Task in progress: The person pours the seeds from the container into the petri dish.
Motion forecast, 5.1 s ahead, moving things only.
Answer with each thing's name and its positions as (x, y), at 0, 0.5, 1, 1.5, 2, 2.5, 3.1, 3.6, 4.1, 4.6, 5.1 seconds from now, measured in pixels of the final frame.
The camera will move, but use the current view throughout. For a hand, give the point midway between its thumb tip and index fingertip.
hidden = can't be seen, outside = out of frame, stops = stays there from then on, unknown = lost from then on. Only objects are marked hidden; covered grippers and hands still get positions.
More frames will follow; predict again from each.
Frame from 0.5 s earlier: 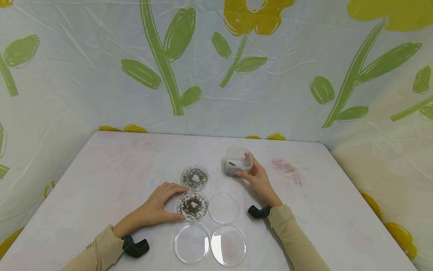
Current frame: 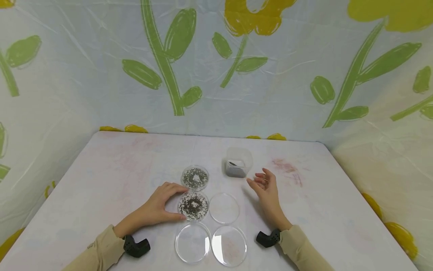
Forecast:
clear petri dish lid: (225, 208) (225, 208) (224, 207) (224, 206) (224, 206) (219, 200) (212, 196) (201, 197) (195, 201) (191, 204) (191, 205)
right hand: (262, 174) (244, 203) (237, 206) (236, 204) (237, 200) (230, 194) (218, 192) (204, 193) (196, 199) (192, 206) (191, 208)

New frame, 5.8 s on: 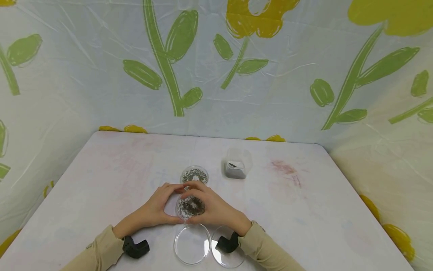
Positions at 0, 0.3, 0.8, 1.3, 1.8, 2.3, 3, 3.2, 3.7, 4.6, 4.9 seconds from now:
translucent plastic seed container: (237, 164) (237, 164) (237, 164) (237, 164) (237, 164) (237, 164) (239, 164) (239, 165) (239, 164) (237, 168) (232, 171)
left hand: (192, 204) (192, 204) (188, 200) (188, 213) (187, 242) (193, 247) stops
right hand: (191, 210) (191, 211) (197, 199) (224, 170) (262, 149) (257, 160) (252, 163) (250, 163) (250, 163) (247, 167) (243, 171)

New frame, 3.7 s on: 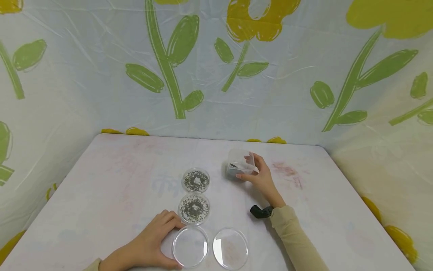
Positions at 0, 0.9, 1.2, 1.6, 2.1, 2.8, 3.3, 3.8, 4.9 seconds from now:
translucent plastic seed container: (240, 166) (238, 170) (233, 172) (225, 179) (215, 189) (211, 205) (208, 212) (205, 214) (202, 217)
right hand: (251, 164) (248, 169) (244, 172) (237, 180) (229, 187) (225, 199) (221, 208) (218, 209) (220, 211)

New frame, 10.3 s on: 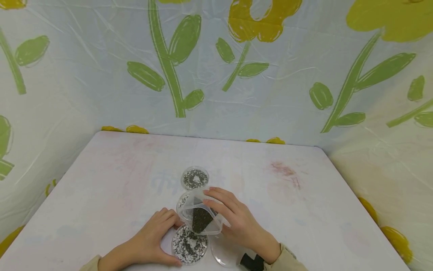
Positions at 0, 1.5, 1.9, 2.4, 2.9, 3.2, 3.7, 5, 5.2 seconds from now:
translucent plastic seed container: (201, 213) (232, 171) (235, 163) stops
right hand: (222, 207) (242, 172) (245, 163) (246, 158) (247, 160) (248, 161) (255, 173) (238, 242) (237, 242)

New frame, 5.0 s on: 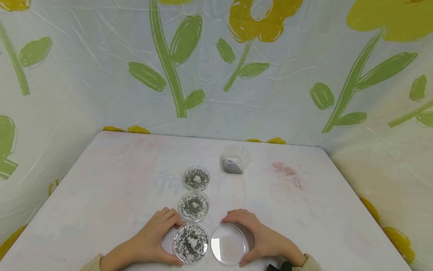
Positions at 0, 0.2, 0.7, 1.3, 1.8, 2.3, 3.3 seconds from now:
clear petri dish lid: (229, 244) (227, 243) (226, 243) (227, 239) (225, 236) (217, 236) (192, 240)
right hand: (239, 242) (238, 241) (237, 238) (237, 235) (233, 231) (220, 231) (195, 238)

